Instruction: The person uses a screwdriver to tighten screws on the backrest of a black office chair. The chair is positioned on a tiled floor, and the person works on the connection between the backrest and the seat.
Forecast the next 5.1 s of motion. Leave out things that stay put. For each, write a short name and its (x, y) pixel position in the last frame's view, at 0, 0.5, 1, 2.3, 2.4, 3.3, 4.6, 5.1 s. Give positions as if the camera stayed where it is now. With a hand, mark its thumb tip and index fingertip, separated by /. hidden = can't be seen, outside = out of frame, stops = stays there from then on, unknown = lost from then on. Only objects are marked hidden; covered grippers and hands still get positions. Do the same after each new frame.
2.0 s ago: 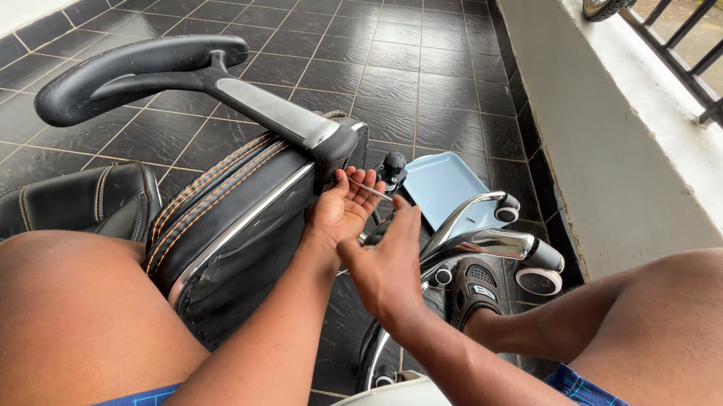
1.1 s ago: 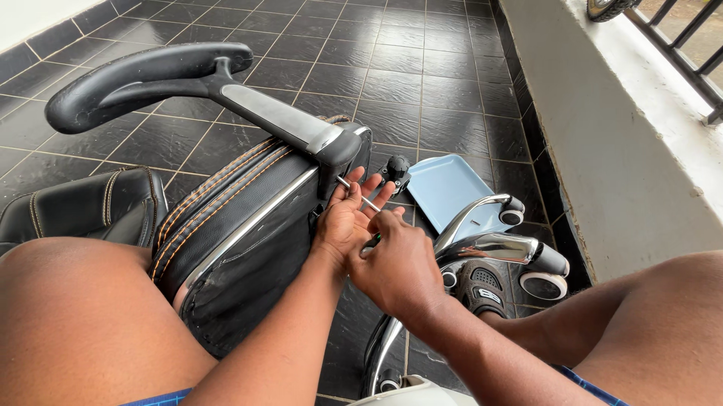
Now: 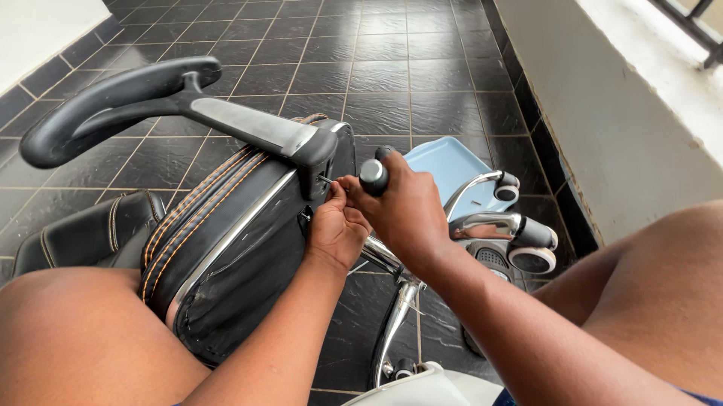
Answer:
green-handled screwdriver with hex key: (372, 180) (391, 155) (393, 171) (373, 212) (373, 212) (375, 213) (375, 228) (364, 232)
right hand: (346, 183)/(379, 179) (380, 155)/(418, 117) (391, 156)/(423, 107) (399, 182)/(411, 169) (399, 183)/(409, 172) (389, 189)/(369, 204) (355, 223)/(377, 248) (309, 274)/(352, 213)

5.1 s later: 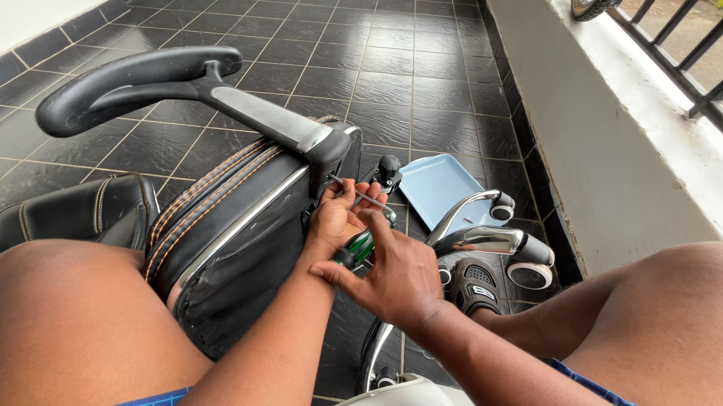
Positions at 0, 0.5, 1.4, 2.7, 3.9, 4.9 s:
green-handled screwdriver with hex key: (368, 235) (368, 230) (376, 189) (399, 199) (377, 216) (380, 229)
left hand: (349, 179)/(352, 181) (350, 178)/(351, 181) (335, 185)/(350, 182) (334, 179)/(350, 190) (335, 177)/(346, 185) (341, 175)/(348, 176)
right hand: (316, 272)/(361, 214) (333, 273)/(365, 215) (370, 194)/(390, 206) (409, 171)/(408, 207) (394, 199)/(366, 214) (399, 202)/(371, 235)

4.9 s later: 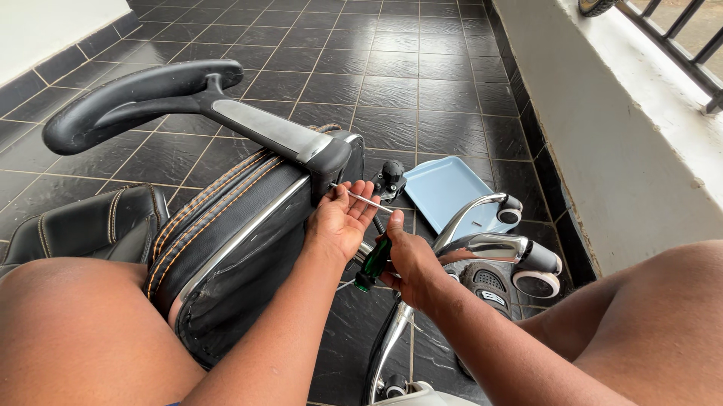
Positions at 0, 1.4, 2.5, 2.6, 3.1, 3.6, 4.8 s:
left hand: (341, 184)/(348, 185) (352, 206)/(360, 203) (352, 205)/(360, 201) (352, 205)/(360, 201) (351, 205)/(358, 200) (351, 206)/(362, 205) (341, 202)/(360, 206)
right hand: (400, 210)/(374, 244) (402, 232)/(398, 253) (399, 231)/(392, 248) (399, 232)/(391, 248) (396, 231)/(392, 246) (391, 230)/(378, 256) (393, 229)/(382, 247)

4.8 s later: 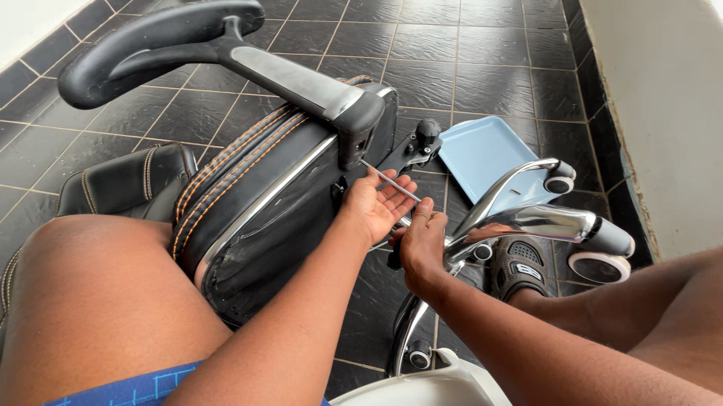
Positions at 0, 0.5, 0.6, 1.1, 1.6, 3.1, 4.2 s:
green-handled screwdriver with hex key: (409, 195) (410, 196) (411, 197) (402, 193) (421, 205) (421, 209) (384, 179)
left hand: (371, 168)/(392, 173) (373, 172)/(392, 175) (373, 172)/(392, 175) (373, 169)/(391, 177) (377, 168)/(397, 174) (366, 164)/(396, 182) (362, 170)/(410, 170)
right hand: (428, 199)/(415, 218) (430, 198)/(405, 223) (430, 198)/(401, 226) (409, 200)/(397, 209) (366, 267)/(405, 228) (373, 283)/(387, 276) (383, 173)/(400, 223)

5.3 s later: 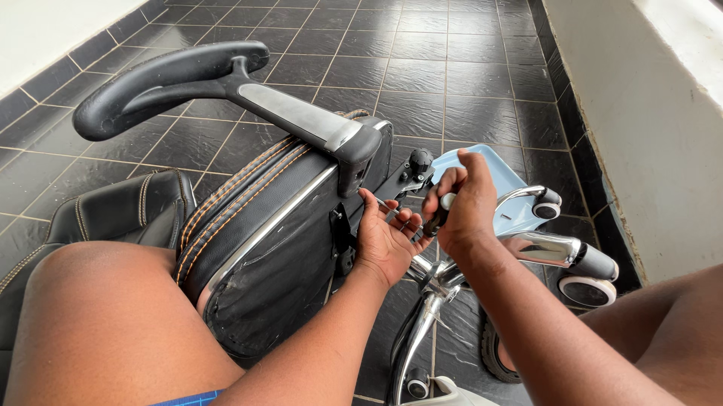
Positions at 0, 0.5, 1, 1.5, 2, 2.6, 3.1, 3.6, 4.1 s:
left hand: (358, 190)/(393, 205) (373, 194)/(396, 207) (388, 196)/(390, 193) (391, 195)/(393, 194) (394, 199)/(396, 197) (391, 196)/(390, 188) (364, 186)/(373, 179) (361, 193)/(367, 183) (362, 184)/(370, 182)
right hand: (465, 152)/(451, 188) (467, 146)/(452, 180) (452, 160)/(448, 192) (476, 147)/(462, 180) (471, 139)/(456, 176) (474, 135)/(455, 172) (478, 135)/(456, 170) (481, 133)/(457, 167) (469, 128)/(461, 164)

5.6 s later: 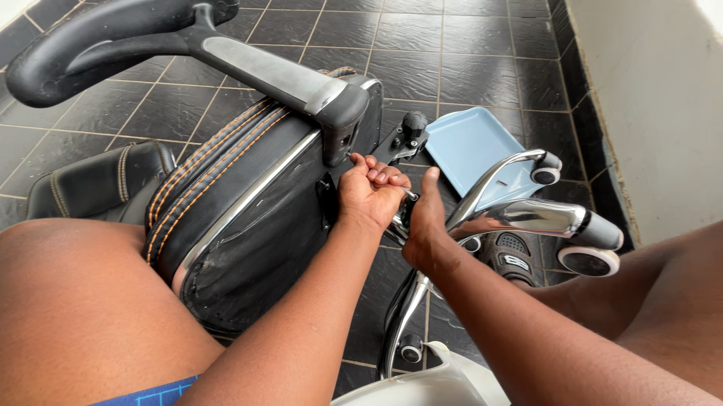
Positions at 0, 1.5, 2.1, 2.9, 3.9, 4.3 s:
green-handled screwdriver with hex key: (407, 203) (425, 181) (413, 198) (397, 218) (418, 192) (400, 199)
left hand: (359, 148)/(368, 162) (355, 151)/(369, 164) (356, 147)/(367, 159) (362, 146)/(366, 156) (358, 167)/(378, 177) (363, 166)/(377, 179)
right hand: (436, 173)/(411, 196) (427, 130)/(433, 166) (430, 154)/(441, 160) (425, 210)/(379, 249) (414, 146)/(395, 177) (423, 118)/(432, 156)

